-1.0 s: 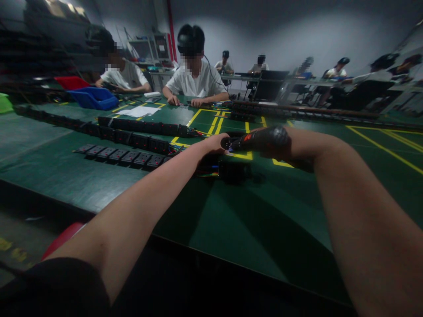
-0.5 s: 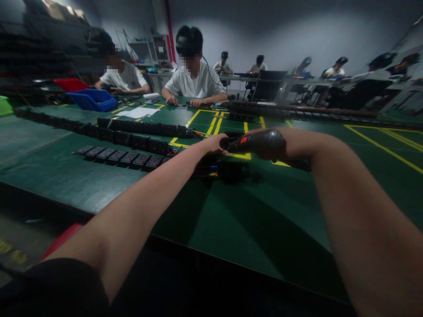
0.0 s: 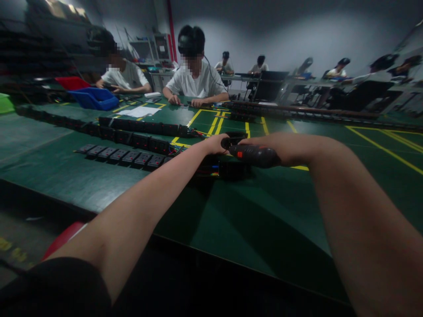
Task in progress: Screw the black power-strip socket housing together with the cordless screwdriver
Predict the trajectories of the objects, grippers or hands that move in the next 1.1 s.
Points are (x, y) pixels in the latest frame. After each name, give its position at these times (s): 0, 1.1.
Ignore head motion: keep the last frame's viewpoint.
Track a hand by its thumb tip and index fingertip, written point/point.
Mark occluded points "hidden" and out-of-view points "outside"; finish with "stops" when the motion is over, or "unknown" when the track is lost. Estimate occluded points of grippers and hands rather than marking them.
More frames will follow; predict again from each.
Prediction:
black cordless screwdriver with orange switch: (253, 155) (248, 164)

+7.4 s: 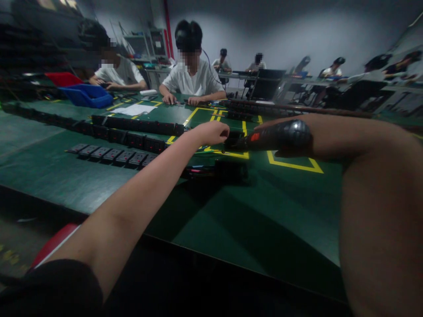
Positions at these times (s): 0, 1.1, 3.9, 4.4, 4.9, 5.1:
black cordless screwdriver with orange switch: hidden (275, 156) (249, 171) (249, 170) (247, 173) (247, 173)
power-strip assembly with grey sockets and black end housing: (151, 160) (129, 154) (140, 153) stops
left hand: (223, 139)/(226, 140) (226, 161)/(224, 144) (223, 157)/(226, 145) stops

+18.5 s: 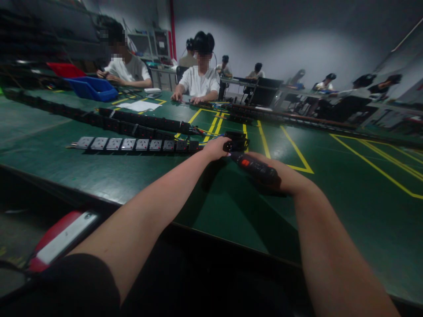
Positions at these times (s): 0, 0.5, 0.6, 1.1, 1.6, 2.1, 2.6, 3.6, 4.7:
black cordless screwdriver with orange switch: (255, 168) (256, 167) (256, 167) (257, 167) (256, 167) (256, 167) (257, 167) (267, 156) (260, 156)
right hand: (253, 180)/(240, 156) (253, 180)/(241, 156) (254, 179)/(241, 155) (254, 178)/(242, 155) (253, 178)/(242, 155) (253, 178)/(241, 156) (253, 178)/(242, 156) (261, 168)/(254, 147) (254, 168)/(255, 162)

